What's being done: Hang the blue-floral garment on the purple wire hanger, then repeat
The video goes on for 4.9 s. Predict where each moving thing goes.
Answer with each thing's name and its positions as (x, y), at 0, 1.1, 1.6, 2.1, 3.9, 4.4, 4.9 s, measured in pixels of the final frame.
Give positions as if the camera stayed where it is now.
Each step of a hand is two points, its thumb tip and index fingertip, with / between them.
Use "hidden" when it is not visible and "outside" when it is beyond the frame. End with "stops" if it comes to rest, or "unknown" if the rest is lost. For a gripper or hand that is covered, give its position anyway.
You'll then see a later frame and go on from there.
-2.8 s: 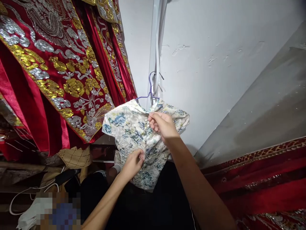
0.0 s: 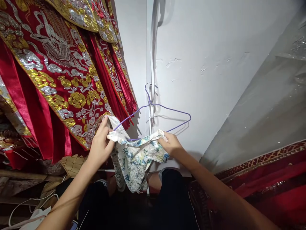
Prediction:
white blue-floral garment: (135, 157) (152, 151) (156, 152) (157, 149) (144, 145) (144, 150) (145, 147)
purple wire hanger: (151, 116) (149, 111) (148, 110) (151, 112) (152, 114) (155, 113) (155, 113)
left hand: (115, 136)/(117, 133) (133, 112)/(131, 118) (123, 111)/(123, 114) (123, 117)/(126, 115) (141, 165)/(139, 156) (144, 176)/(147, 167) (143, 172)/(130, 163)
right hand: (158, 138)/(158, 141) (185, 124)/(190, 112) unknown

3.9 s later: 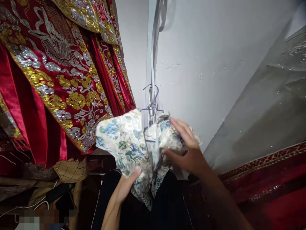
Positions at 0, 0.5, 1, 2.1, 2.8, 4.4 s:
white blue-floral garment: (142, 148) (142, 153) (143, 150) (150, 149) (144, 150) (156, 173)
left hand: (139, 168)/(137, 159) (143, 181)/(145, 171) (141, 176)/(127, 166) (157, 188)/(157, 191) (104, 117)/(107, 119) (146, 167)/(139, 176)
right hand: (164, 148)/(169, 121) (153, 175)/(153, 187) (162, 174)/(162, 187) (162, 125)/(158, 129) (156, 160)/(154, 168) (168, 146)/(163, 144)

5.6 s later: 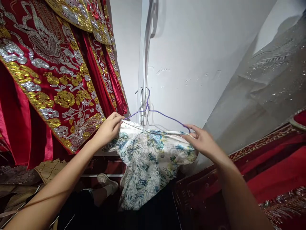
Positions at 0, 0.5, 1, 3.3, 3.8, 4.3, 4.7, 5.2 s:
white blue-floral garment: (148, 160) (151, 157) (146, 151) (125, 152) (135, 147) (130, 151) (131, 147) (138, 155)
purple wire hanger: (151, 119) (146, 117) (148, 112) (133, 117) stops
left hand: (122, 121)/(126, 120) (122, 114)/(118, 123) (115, 113)/(116, 115) (119, 184)/(106, 174) (134, 179)/(135, 184) (124, 143)/(124, 129) (113, 120)/(115, 121) (103, 154)/(104, 157)

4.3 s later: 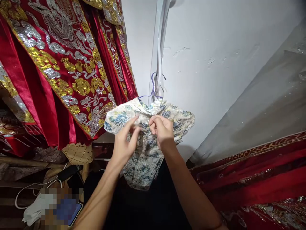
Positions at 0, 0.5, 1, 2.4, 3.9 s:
white blue-floral garment: (146, 139) (146, 136) (152, 144) (145, 146) (155, 139)
left hand: (140, 131)/(139, 117) (128, 108)/(130, 110) (118, 141)/(119, 144) (126, 124)/(126, 126) (125, 106)/(124, 104)
right hand: (153, 119)/(150, 126) (147, 132)/(148, 139) (155, 156)/(153, 167) (166, 129)/(161, 129) (202, 109)/(185, 114)

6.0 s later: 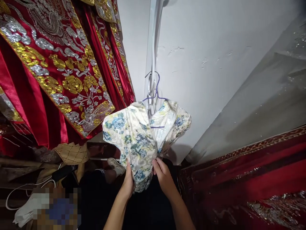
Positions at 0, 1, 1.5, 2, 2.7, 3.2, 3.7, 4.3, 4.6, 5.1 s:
white blue-floral garment: (142, 139) (149, 133) (150, 137) (147, 138) (153, 144) (147, 184) (140, 172) (150, 148) (141, 153) (146, 149)
left hand: (130, 160)/(140, 159) (151, 151)/(153, 150) (144, 105)/(147, 108) (103, 125)/(103, 126) (136, 149)/(136, 147) (147, 160)/(151, 164) (141, 156)/(141, 149) (133, 148)/(123, 155) (119, 145)/(113, 150) (122, 130)/(124, 133)
right hand: (156, 164)/(154, 170) (162, 105)/(160, 109) (153, 123)/(152, 128) (153, 155)/(150, 163) (151, 167)/(151, 176) (153, 159)/(143, 158) unknown

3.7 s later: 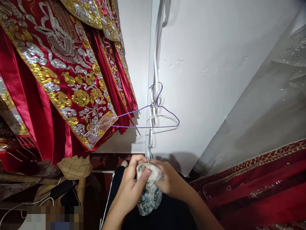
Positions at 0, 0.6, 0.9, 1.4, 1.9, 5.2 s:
white blue-floral garment: (149, 188) (158, 159) (147, 164) (153, 160) (152, 160) (145, 154)
left hand: (149, 169)/(148, 161) (139, 160)/(129, 167) (124, 156)/(118, 162) (127, 141)/(129, 144) (132, 123)/(137, 121) unknown

